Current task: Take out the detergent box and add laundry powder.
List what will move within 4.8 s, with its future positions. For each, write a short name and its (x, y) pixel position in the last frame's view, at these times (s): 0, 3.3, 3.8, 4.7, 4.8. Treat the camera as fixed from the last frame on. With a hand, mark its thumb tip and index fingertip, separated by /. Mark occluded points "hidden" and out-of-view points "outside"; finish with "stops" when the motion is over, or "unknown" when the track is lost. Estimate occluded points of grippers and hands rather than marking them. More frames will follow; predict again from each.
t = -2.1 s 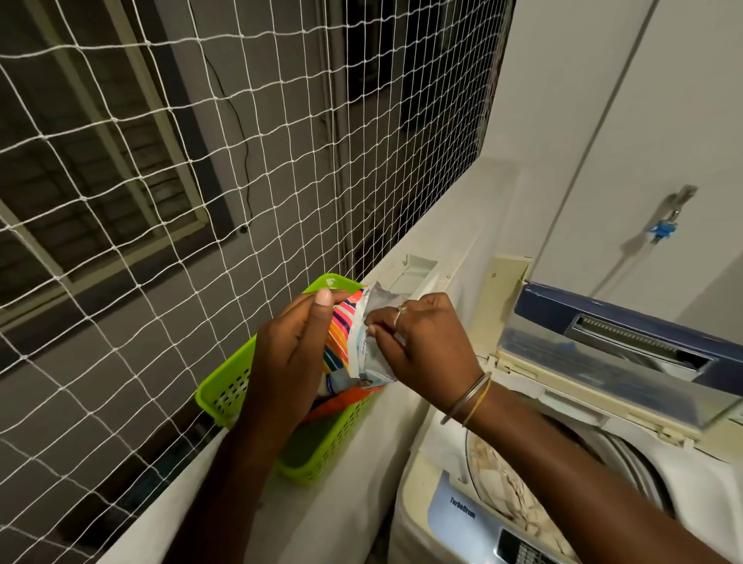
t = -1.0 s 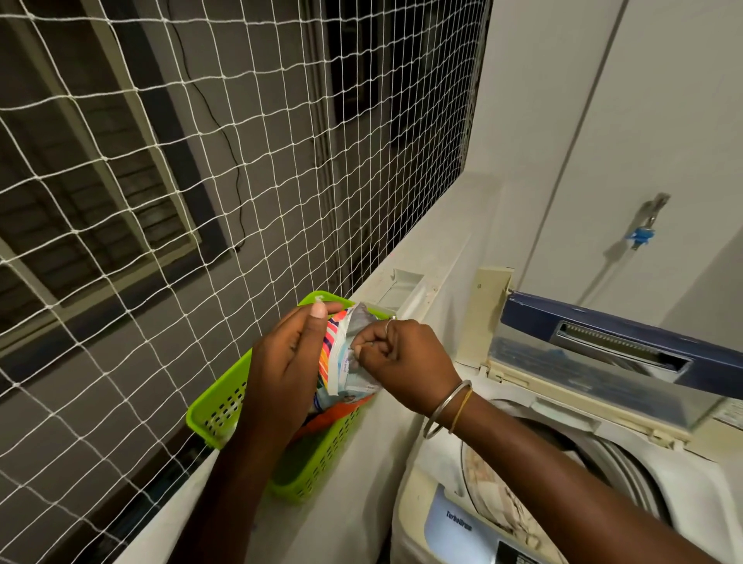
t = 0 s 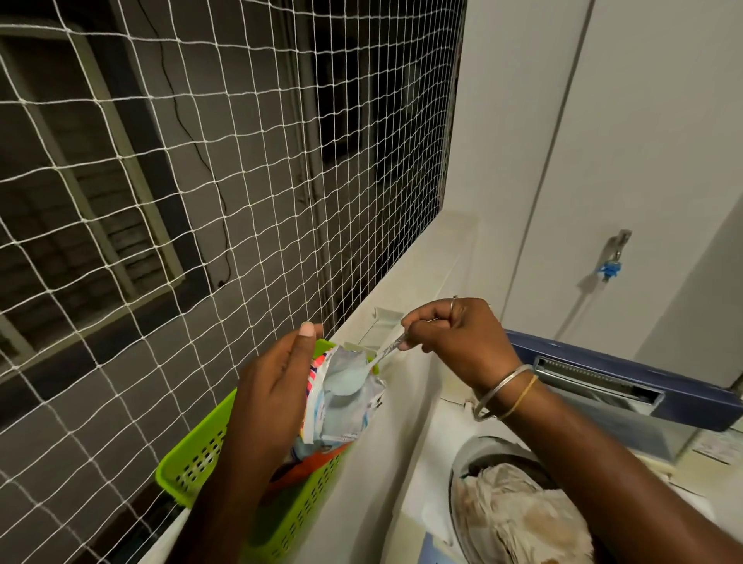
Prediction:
small plastic spoon: (367, 367) (416, 313) (355, 389) hidden hidden
colorful laundry powder bag: (331, 407) (322, 396) (320, 406) (311, 411) (310, 411)
left hand: (301, 324)/(324, 325) (281, 335)/(321, 340) (293, 341)/(324, 361) unknown
right hand: (414, 326)/(404, 326) (460, 294)/(450, 291) (381, 367)/(370, 363) (332, 383)/(322, 381) (332, 383)/(322, 389)

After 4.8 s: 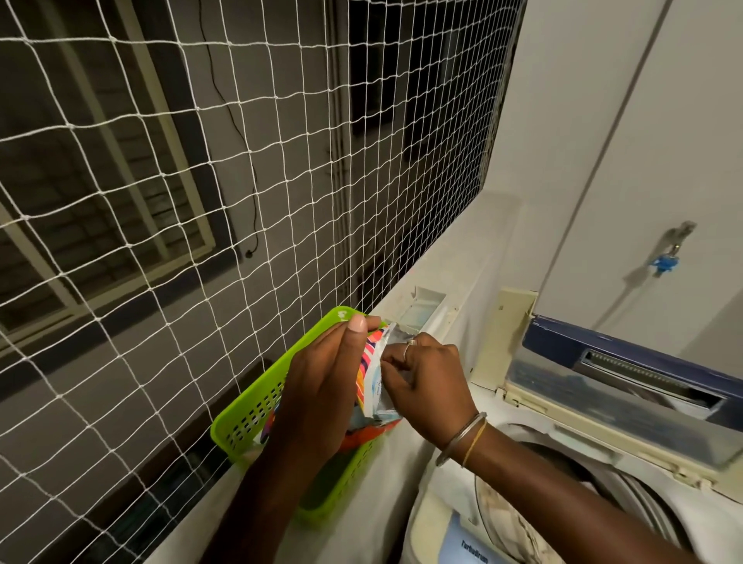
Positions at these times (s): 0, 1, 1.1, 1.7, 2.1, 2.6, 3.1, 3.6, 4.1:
small plastic spoon: hidden hidden hidden hidden hidden hidden (408, 353) (415, 350) (446, 306)
colorful laundry powder bag: (369, 386) (372, 384) (373, 385) (377, 384) (375, 384) (372, 384) (382, 382) (386, 381) (384, 376)
left hand: (353, 321)/(383, 330) (358, 308)/(389, 317) (355, 309)/(390, 312) (361, 312)/(391, 323) (360, 313)/(389, 325) (363, 309)/(394, 323) (359, 311)/(381, 330) (361, 299)/(392, 300) (353, 285)/(388, 289)
right hand: (384, 359)/(372, 365) (391, 360)/(377, 375) (388, 361)/(374, 367) (396, 348)/(382, 349) (390, 353)/(377, 354) (392, 358)/(377, 366) (429, 336)/(414, 333) (464, 316)/(454, 311) (496, 265)/(485, 262)

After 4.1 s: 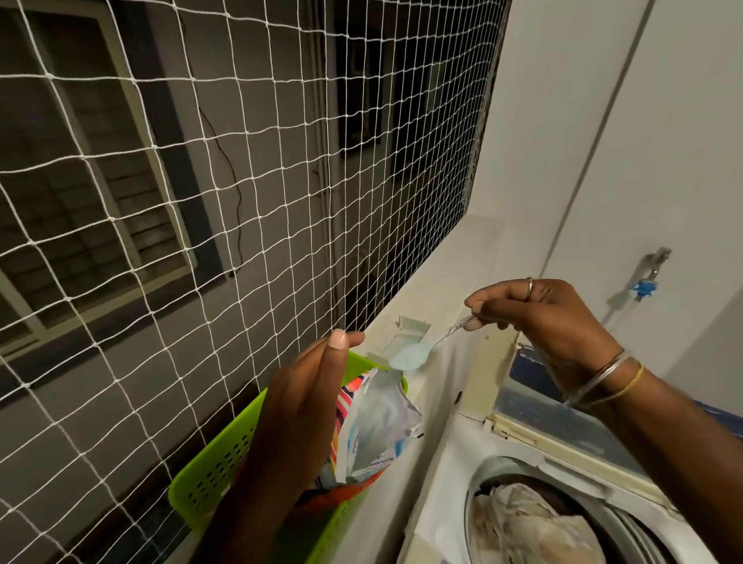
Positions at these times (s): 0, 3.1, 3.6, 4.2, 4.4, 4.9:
small plastic spoon: (430, 347) (430, 325) (436, 310) (461, 361) (429, 404) hidden
right hand: (482, 305)/(470, 301) (459, 305)/(450, 305) (471, 292)/(463, 290) (518, 348)/(510, 341) (489, 387)/(480, 377) (370, 406)/(374, 403)

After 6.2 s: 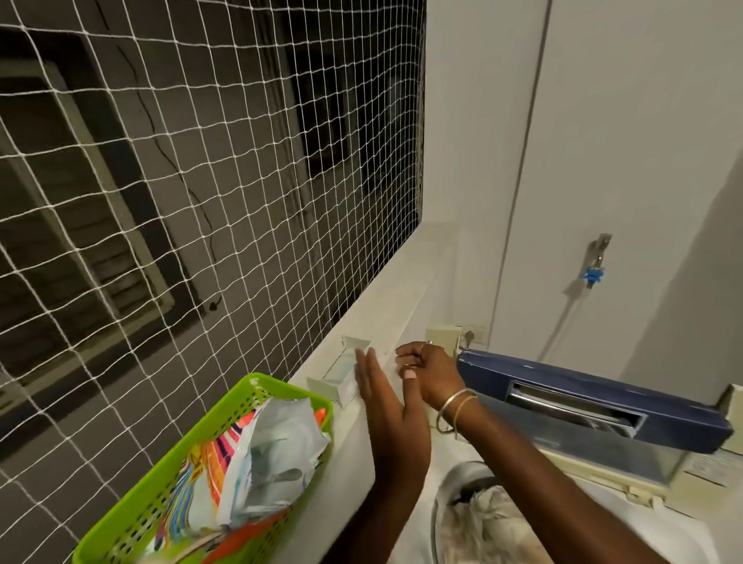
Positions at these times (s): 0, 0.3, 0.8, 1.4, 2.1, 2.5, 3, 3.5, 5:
white detergent drawer: (340, 371) (350, 360) (359, 368) (435, 417) (541, 493) (541, 500) (539, 493) stops
left hand: (403, 369)/(365, 346) (369, 363)/(323, 370) (356, 376)/(324, 377) (401, 414)/(400, 401) (505, 481)/(506, 470) (507, 490)/(509, 481) (512, 481)/(510, 477) (511, 476)/(513, 474) (511, 472)/(519, 468)
right hand: (401, 368)/(394, 355) (366, 339)/(371, 332) (383, 345)/(383, 349) (474, 421)/(475, 416) (580, 502)/(575, 500) (576, 507)/(569, 508) (574, 497)/(569, 508) (575, 493)/(569, 509) (571, 490)/(569, 510)

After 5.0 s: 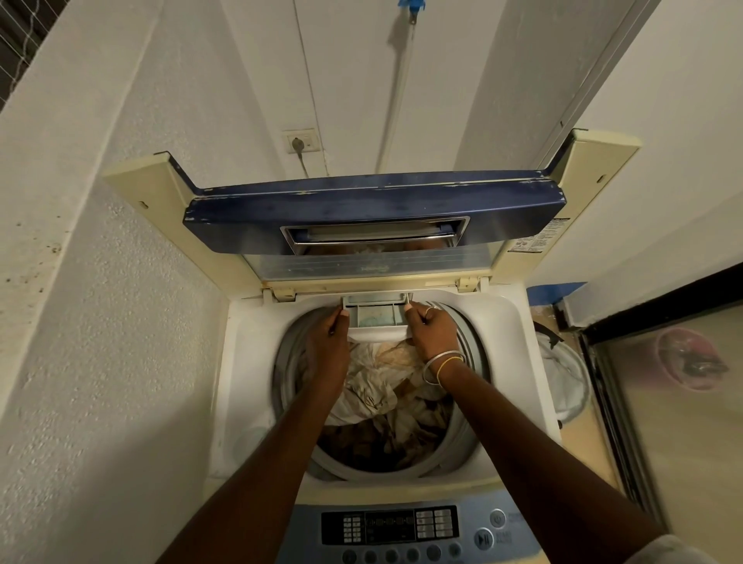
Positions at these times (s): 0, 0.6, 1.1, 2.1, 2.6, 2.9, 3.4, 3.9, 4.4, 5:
right hand: (408, 305)/(407, 327) (411, 305)/(408, 324) (410, 305)/(407, 320) (411, 300)/(406, 318) (408, 307)/(403, 304) (409, 308)/(406, 303) (408, 304)/(406, 300) (408, 305)/(402, 308) (408, 304)/(402, 307) (410, 306)/(408, 312)

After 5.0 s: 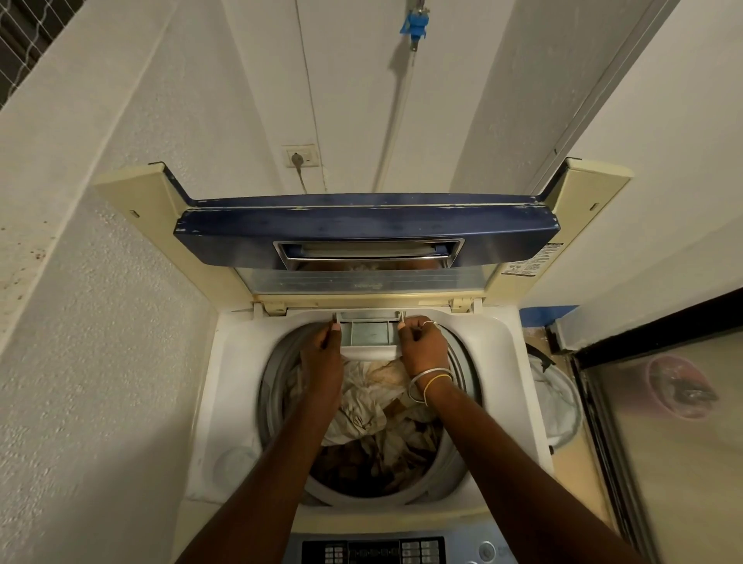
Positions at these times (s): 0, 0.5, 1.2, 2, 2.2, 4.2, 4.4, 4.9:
white detergent drawer: (369, 335) (370, 331) (369, 332) (369, 330) (369, 328) (368, 318) stops
left hand: (336, 326)/(338, 321) (338, 327)/(338, 321) (337, 321)/(340, 319) (336, 319)/(339, 316) (335, 314)/(338, 316) (347, 325)/(343, 328) (350, 312)/(362, 329) (349, 342)/(347, 331)
right hand: (403, 324)/(400, 331) (405, 317)/(404, 326) (403, 317)/(402, 323) (401, 319)/(401, 323) (400, 316)/(402, 323) (388, 321)/(383, 317) (389, 319)/(384, 314) (381, 338)/(375, 329)

